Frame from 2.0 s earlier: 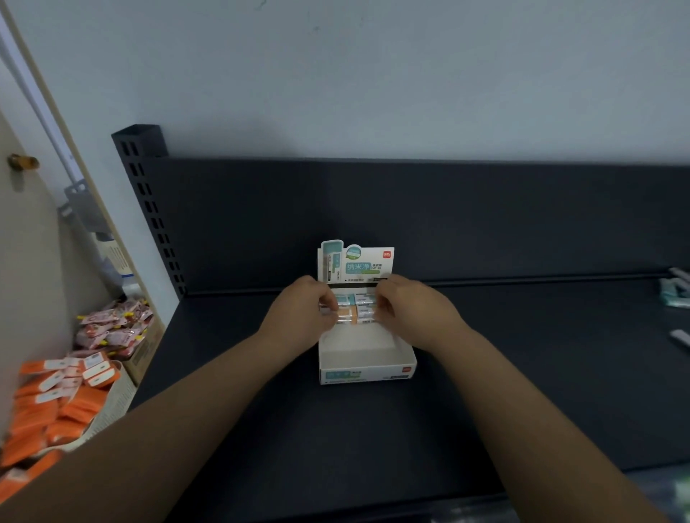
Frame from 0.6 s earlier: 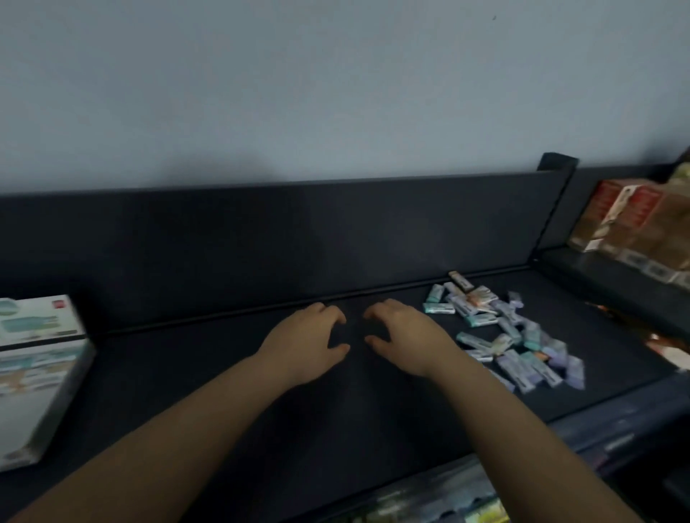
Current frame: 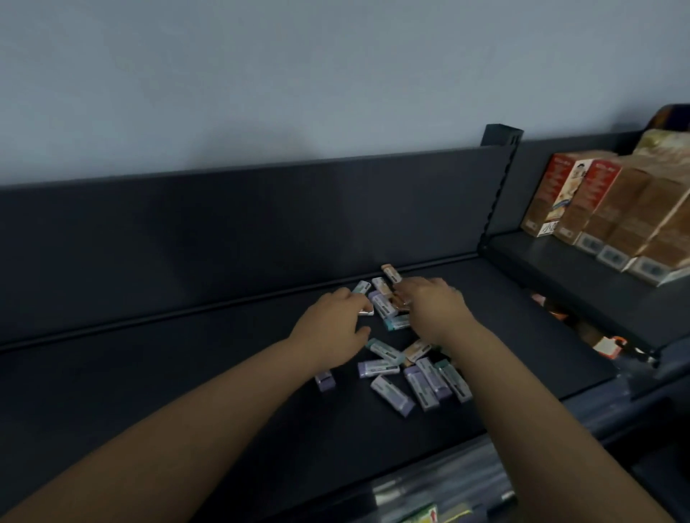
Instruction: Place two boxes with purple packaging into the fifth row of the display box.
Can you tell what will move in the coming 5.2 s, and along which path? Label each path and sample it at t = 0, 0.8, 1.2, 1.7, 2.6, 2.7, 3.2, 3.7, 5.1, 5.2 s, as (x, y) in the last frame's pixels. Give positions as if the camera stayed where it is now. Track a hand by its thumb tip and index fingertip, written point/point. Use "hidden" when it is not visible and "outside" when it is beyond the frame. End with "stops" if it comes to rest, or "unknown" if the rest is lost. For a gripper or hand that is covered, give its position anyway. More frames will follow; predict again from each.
small purple eraser box: hidden hidden hidden (457, 324) (80, 303) outside outside outside outside outside
small purple eraser box: hidden hidden hidden (474, 297) outside outside outside outside outside outside
left hand: (370, 326)/(371, 306) (393, 289)/(403, 284) (427, 301)/(438, 298) (452, 323)/(461, 310) (52, 307)/(62, 297) outside outside outside outside outside
right hand: (420, 310)/(396, 285) (450, 310)/(431, 287) (449, 314)/(433, 294) (463, 307)/(460, 294) (93, 285)/(103, 266) outside/(7, 280) outside outside outside outside

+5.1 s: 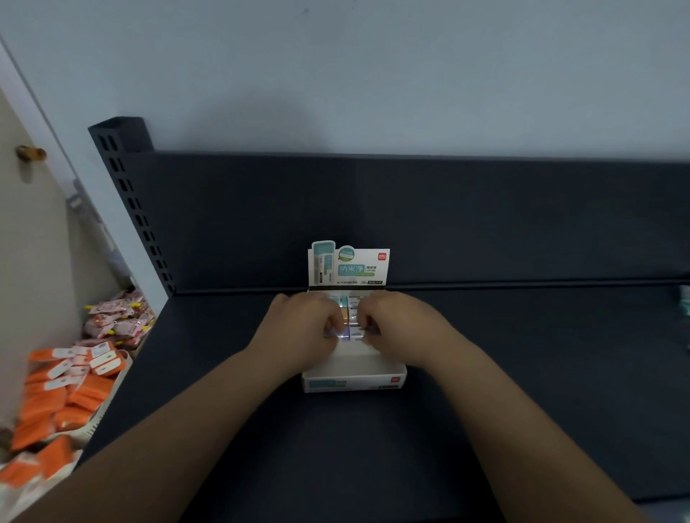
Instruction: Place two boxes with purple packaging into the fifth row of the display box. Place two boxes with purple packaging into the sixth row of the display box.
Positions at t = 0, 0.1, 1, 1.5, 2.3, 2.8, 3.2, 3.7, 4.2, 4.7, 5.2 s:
small purple eraser box: hidden hidden hidden hidden hidden outside outside (617, 267) (394, 273) (334, 313) (337, 331)
small purple eraser box: hidden hidden hidden hidden outside outside outside (672, 266) (446, 272) (365, 307) (360, 329)
left hand: (334, 329)/(343, 327) (333, 333)/(344, 329) (532, 308)/(521, 284) outside/(688, 305) outside outside outside (614, 284)/(623, 256) (394, 290)/(403, 264) (339, 328)/(345, 305) (335, 331)/(342, 314)
right hand: (366, 328)/(363, 325) (369, 330)/(361, 327) (560, 307)/(547, 284) outside outside outside outside (665, 271)/(650, 245) (445, 279)/(430, 264) (363, 310)/(353, 296) (364, 324)/(353, 310)

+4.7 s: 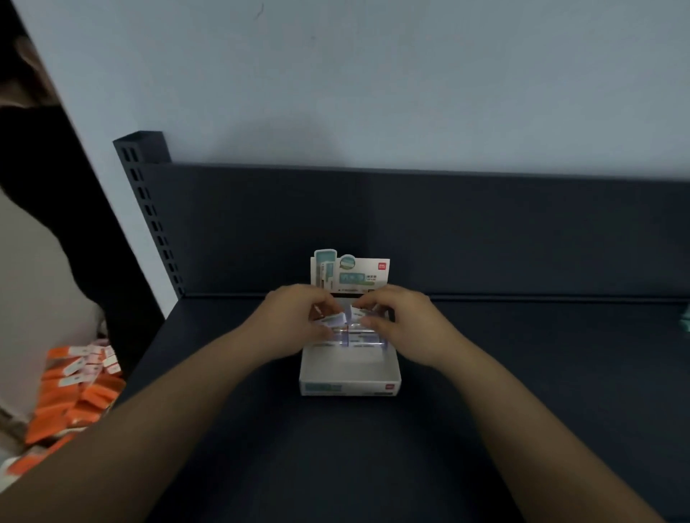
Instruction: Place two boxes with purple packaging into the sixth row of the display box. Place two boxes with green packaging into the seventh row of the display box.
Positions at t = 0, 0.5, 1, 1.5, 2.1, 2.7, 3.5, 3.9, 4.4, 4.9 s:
small purple eraser box: (332, 320) (335, 338) (333, 338) (337, 340) hidden hidden hidden hidden hidden (329, 342)
small purple eraser box: (362, 316) (358, 338) (358, 339) (358, 341) hidden hidden hidden hidden hidden (366, 342)
small green eraser box: outside outside outside outside outside outside outside outside (677, 336) (553, 289)
small green eraser box: hidden hidden hidden hidden hidden hidden outside outside outside (620, 300)
left hand: (337, 335)/(343, 314) (333, 338)/(341, 322) (328, 335)/(332, 327) (340, 339)/(341, 317) (439, 321)/(436, 300) (670, 329)/(651, 305) outside outside (676, 328)/(688, 319) (553, 287)/(554, 271)
right hand: (360, 319)/(351, 305) (362, 332)/(351, 318) (367, 334)/(360, 322) (365, 335)/(359, 314) (463, 326)/(456, 298) outside/(675, 309) outside outside outside (619, 308)/(595, 291)

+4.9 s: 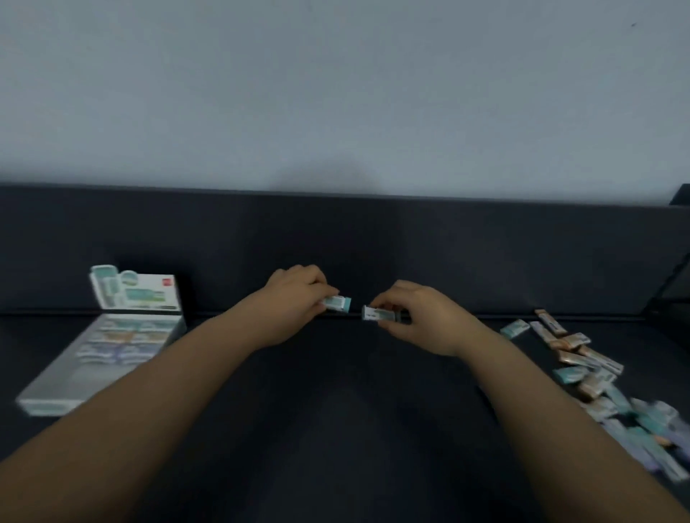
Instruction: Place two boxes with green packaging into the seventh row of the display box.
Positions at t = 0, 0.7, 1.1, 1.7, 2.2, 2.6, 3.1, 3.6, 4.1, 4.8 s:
small green eraser box: (336, 304) (138, 303) (127, 323) (127, 323) (128, 323) (123, 322) (124, 322) stops
small green eraser box: (379, 314) (168, 305) (141, 322) (147, 321) (144, 323) (144, 321) (150, 322) stops
left hand: (326, 302)/(340, 286) (122, 305)/(147, 287) (111, 323)/(132, 310) (108, 328)/(135, 311) (107, 324)/(126, 310) (104, 320)/(115, 315) (103, 322)/(119, 306) (108, 325)/(122, 321) (257, 326)/(264, 306) (523, 362)/(528, 347)
right hand: (380, 322)/(368, 305) (159, 312)/(161, 294) (137, 326)/(146, 314) (150, 324)/(156, 311) (147, 325)/(157, 311) (150, 324)/(157, 314) (160, 320)/(170, 315) (153, 325)/(171, 322) (288, 329)/(299, 310) (580, 356)/(558, 335)

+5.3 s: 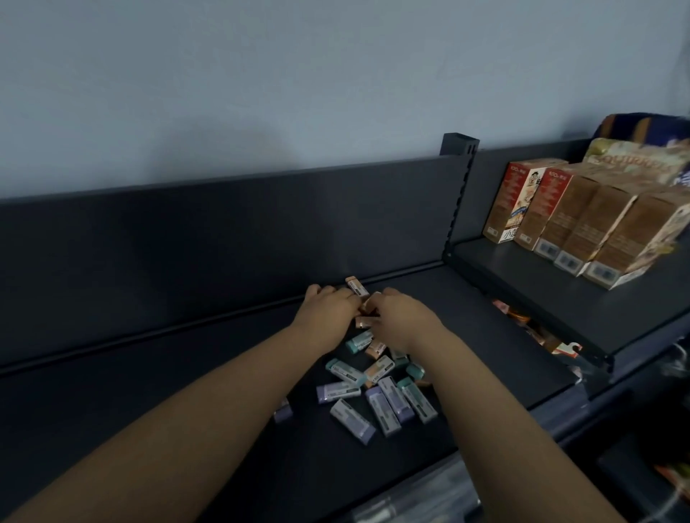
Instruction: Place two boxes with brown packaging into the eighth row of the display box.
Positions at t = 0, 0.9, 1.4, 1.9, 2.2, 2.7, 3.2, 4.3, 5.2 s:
small brown eraser box: (312, 309) (252, 319) outside outside outside outside outside outside outside
small brown eraser box: (367, 321) (287, 315) (72, 348) outside outside outside outside outside outside
left hand: (342, 315)/(361, 301) (256, 331)/(264, 317) outside outside outside outside outside outside (259, 390)/(301, 379)
right hand: (370, 321)/(370, 309) (285, 323)/(289, 310) (48, 372)/(26, 351) outside outside outside outside outside (357, 344)/(345, 339)

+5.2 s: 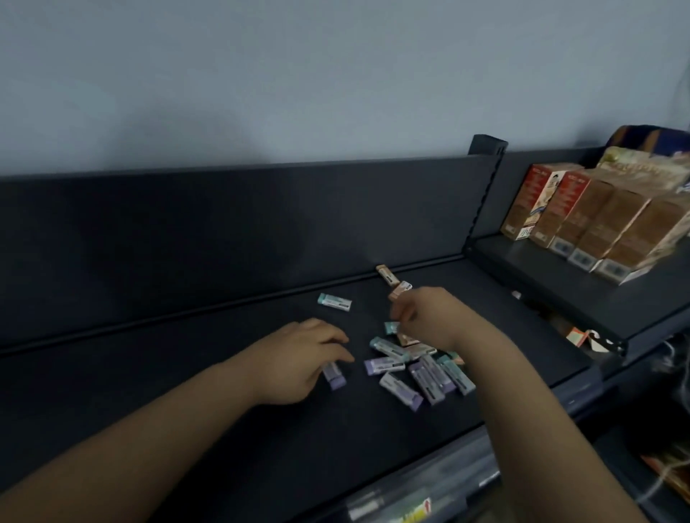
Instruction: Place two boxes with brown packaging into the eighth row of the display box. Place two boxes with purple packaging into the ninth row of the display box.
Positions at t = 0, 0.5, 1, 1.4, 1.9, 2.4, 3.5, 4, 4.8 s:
small purple eraser box: (333, 374) (339, 356) (278, 343) (129, 352) outside outside outside outside hidden
small purple eraser box: (385, 364) (375, 366) (324, 335) (270, 346) outside outside outside outside hidden
left hand: (317, 362)/(354, 353) (336, 360)/(350, 346) (285, 345)/(291, 334) (139, 356)/(155, 341) outside outside outside outside (292, 356)/(294, 333)
right hand: (403, 323)/(391, 319) (371, 363)/(361, 355) (324, 342)/(322, 326) (273, 358)/(259, 347) outside outside outside outside (341, 325)/(340, 318)

